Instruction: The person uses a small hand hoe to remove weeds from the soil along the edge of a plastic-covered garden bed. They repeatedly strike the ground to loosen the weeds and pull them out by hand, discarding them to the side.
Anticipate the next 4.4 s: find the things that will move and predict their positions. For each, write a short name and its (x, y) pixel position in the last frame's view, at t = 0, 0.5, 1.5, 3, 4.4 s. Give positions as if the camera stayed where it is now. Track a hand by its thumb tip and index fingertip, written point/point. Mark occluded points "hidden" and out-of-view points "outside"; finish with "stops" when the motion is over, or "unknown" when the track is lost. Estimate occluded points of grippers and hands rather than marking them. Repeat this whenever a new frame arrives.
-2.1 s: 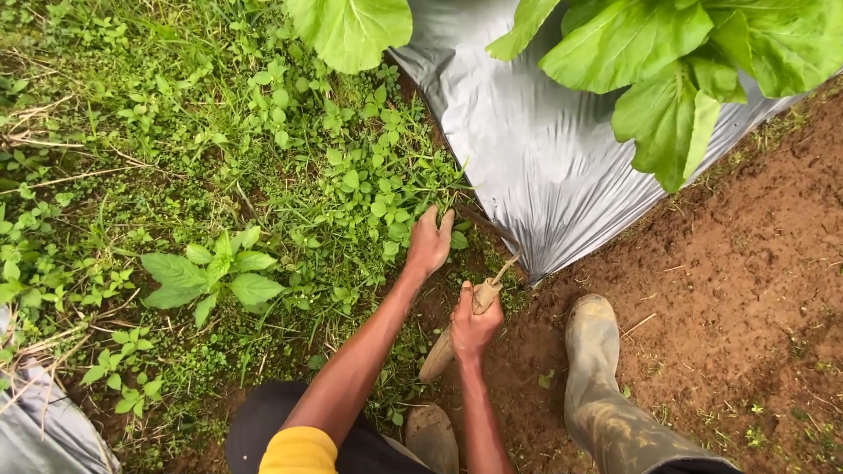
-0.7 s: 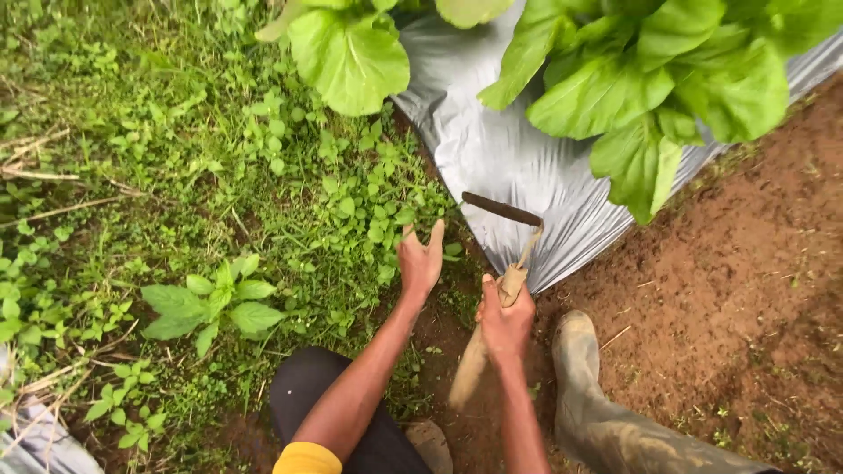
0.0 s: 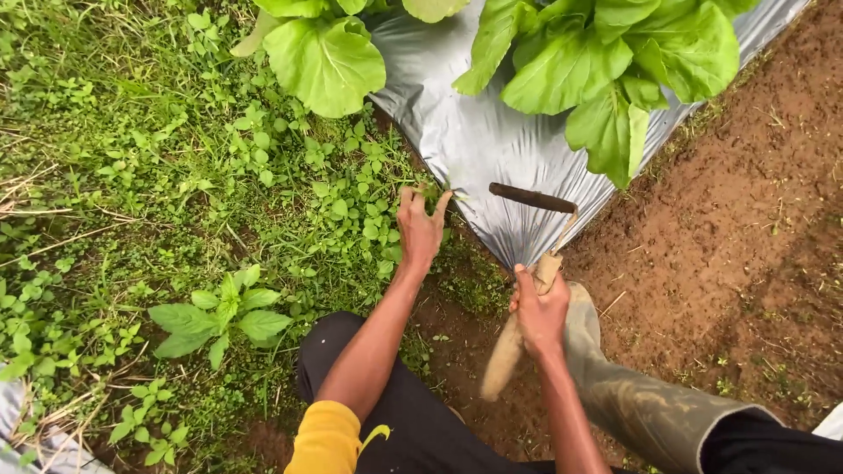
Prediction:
small hand hoe with wooden handle: (544, 273) (502, 271) (462, 265) (463, 275) (472, 284)
small clump of green weeds: (429, 194) (426, 212) (402, 216) (405, 221) (398, 223)
left hand: (448, 197)/(426, 187) (421, 219)/(423, 193) (423, 214)/(407, 216) (418, 227)/(419, 233) (413, 224)/(414, 229)
right hand: (520, 272)/(521, 275) (480, 275)/(481, 278) (450, 270)/(451, 271) (451, 276)/(452, 277) (454, 287)/(458, 285)

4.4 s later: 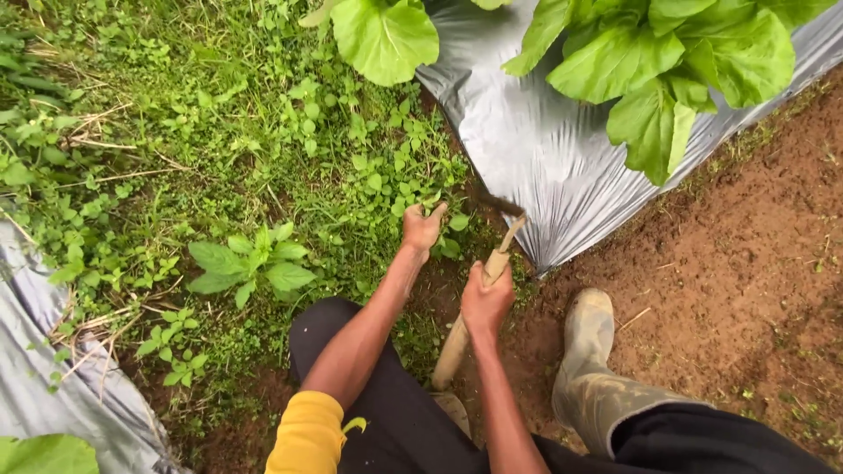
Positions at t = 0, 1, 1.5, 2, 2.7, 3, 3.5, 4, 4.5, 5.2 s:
small hand hoe with wooden handle: (495, 266) (476, 285) (455, 289) (495, 283) (489, 262) (498, 281) (489, 267) (492, 274) (528, 283) (523, 292)
small clump of green weeds: (429, 204) (428, 209) (440, 208) (432, 214) (437, 217) (439, 222) (443, 217) (472, 258) hidden hidden
left hand: (444, 206)/(443, 212) (434, 220)/(435, 213) (454, 208)/(451, 206) (447, 213)/(445, 214) (452, 219)/(450, 218) (454, 218)/(454, 217) (459, 219)/(458, 219) (487, 258)/(486, 257) (472, 314)/(461, 323) (477, 222)/(455, 238)
right hand: (477, 266)/(481, 265) (462, 288)/(467, 289) (443, 296)/(454, 298) (477, 277)/(481, 291) (470, 260)/(473, 261) (482, 279)/(484, 281) (474, 266)/(480, 268) (474, 278)/(480, 281) (509, 285)/(509, 292) (505, 290)/(504, 291)

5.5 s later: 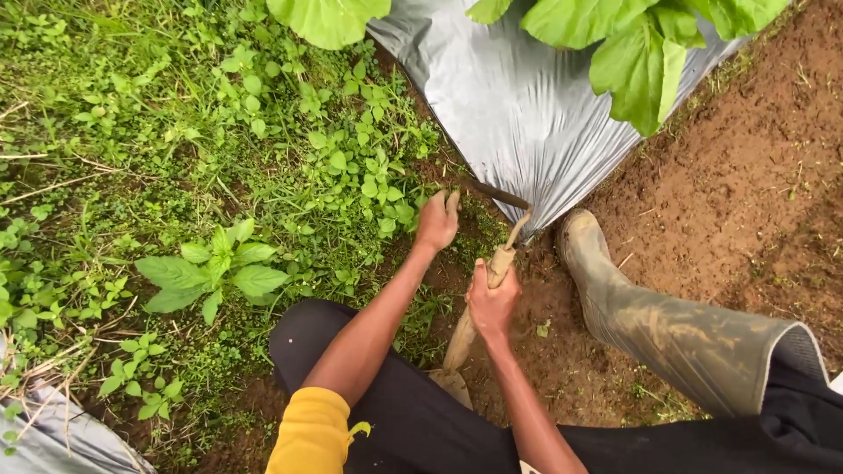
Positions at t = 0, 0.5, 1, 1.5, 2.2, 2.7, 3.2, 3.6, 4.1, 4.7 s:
small hand hoe with wooden handle: (499, 265) (502, 262) (494, 255) (488, 255) (451, 236) (450, 247) (451, 250) (454, 247) (464, 260) (493, 254)
left hand: (454, 195)/(449, 199) (458, 219)/(462, 235) (415, 177)/(415, 176) (423, 186)/(423, 179) (418, 185)/(417, 184) (416, 192)/(415, 195) (420, 207)/(408, 205) (425, 226)/(425, 220) (429, 221)/(415, 204) (444, 219)/(431, 211)
right hand: (481, 265)/(480, 269) (485, 261)/(485, 265) (475, 258)/(476, 263) (470, 258)/(471, 261) (437, 238)/(440, 243) (438, 249)/(438, 249) (442, 257)/(444, 258) (445, 253)/(447, 254) (453, 265)/(456, 268) (474, 260)/(477, 265)

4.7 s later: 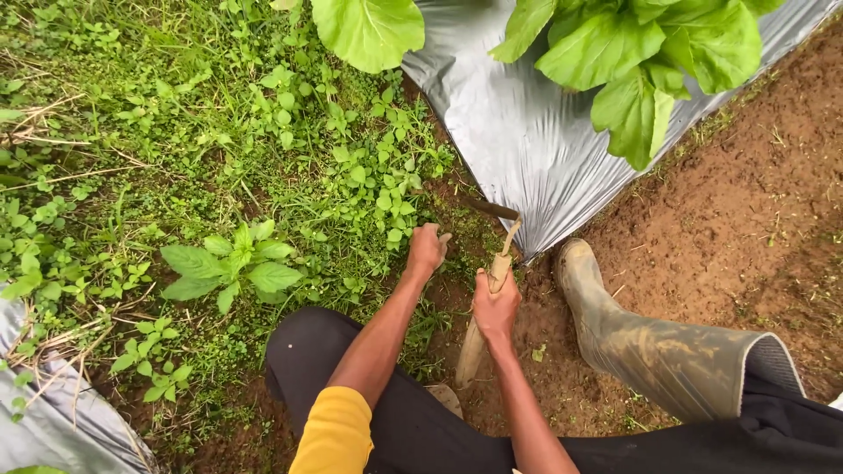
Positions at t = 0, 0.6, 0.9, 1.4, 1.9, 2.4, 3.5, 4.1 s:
small hand hoe with wooden handle: (498, 273) (480, 245) (485, 248) (491, 249) (489, 253) (500, 263) (464, 281) (460, 273)
left hand: (451, 241)/(438, 233) (461, 194)/(444, 197) (457, 196)/(449, 194) (446, 200)/(445, 197) (454, 204)/(450, 199) (469, 240)/(472, 236) (418, 245)/(415, 234) (402, 256)/(405, 248)
right hand: (480, 277)/(482, 281) (466, 252)/(466, 254) (471, 251)/(471, 256) (476, 250)/(477, 254) (476, 255)/(477, 255) (487, 261)/(487, 266) (448, 277)/(452, 275) (446, 280)/(448, 277)

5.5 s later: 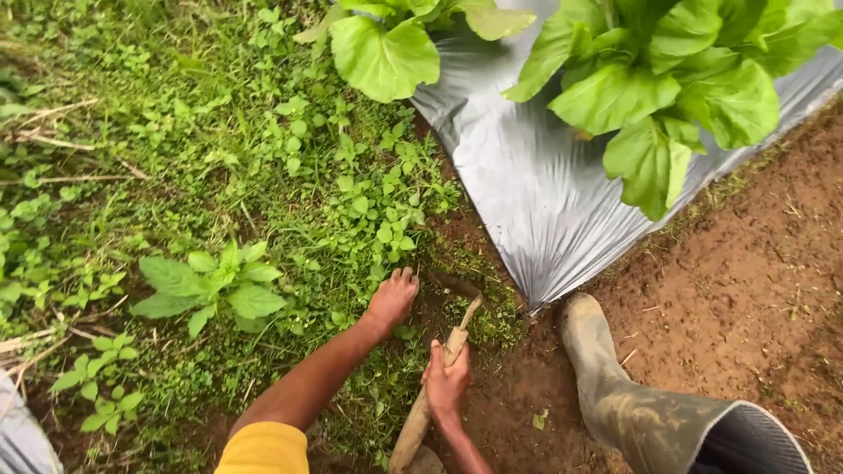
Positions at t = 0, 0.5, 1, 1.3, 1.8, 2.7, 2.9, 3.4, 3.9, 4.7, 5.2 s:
small hand hoe with wooden handle: (454, 345) (440, 328) (442, 336) (452, 331) (445, 325) (430, 348) (423, 362) (423, 361) (423, 356) (455, 365) (465, 366)
left hand: (389, 293)/(416, 278) (391, 294)/(400, 285) (397, 302)/(403, 300) (398, 306)/(402, 309) (395, 315)/(400, 315) (379, 315)/(388, 312) (387, 313)/(391, 294) (388, 316)/(390, 299) (366, 301)/(372, 295) (418, 295)/(422, 281) (430, 324)/(423, 327)
right hand: (437, 347)/(453, 336) (428, 335)/(434, 336) (428, 341)/(436, 344) (438, 334)/(442, 334) (432, 333)/(437, 333) (415, 343)/(417, 347) (409, 354)/(409, 358) (408, 355)/(407, 357) (410, 355)/(408, 358) (439, 373)/(443, 369) (452, 379)/(457, 378)

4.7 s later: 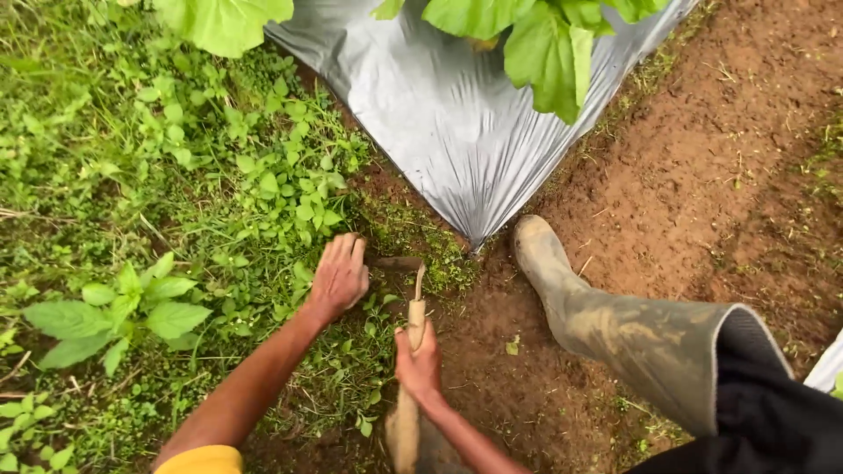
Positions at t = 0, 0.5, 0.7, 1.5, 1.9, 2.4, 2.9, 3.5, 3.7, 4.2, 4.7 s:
small hand hoe with wooden handle: (416, 321) (426, 320) (433, 321) (386, 321) (381, 323) (377, 290) (382, 293) (385, 288) (377, 293) (380, 287) (380, 296)
left hand: (362, 263)/(364, 247) (384, 288)/(379, 292) (370, 282)/(373, 277) (354, 289)/(338, 270) (334, 274)/(335, 280) (336, 274)/(338, 284) (333, 285)/(336, 285) (335, 280)/(342, 288) (329, 276)/(331, 275) (329, 280)/(330, 276) (328, 273)/(335, 288)
right hand: (401, 334)/(406, 328) (415, 336)/(421, 333) (418, 332)/(424, 327) (369, 322)/(369, 327) (367, 323)/(366, 329) (364, 298)/(363, 304) (369, 300)/(372, 307) (371, 292)/(374, 296) (367, 293)/(368, 299) (365, 291)/(366, 297) (363, 302)/(364, 312)

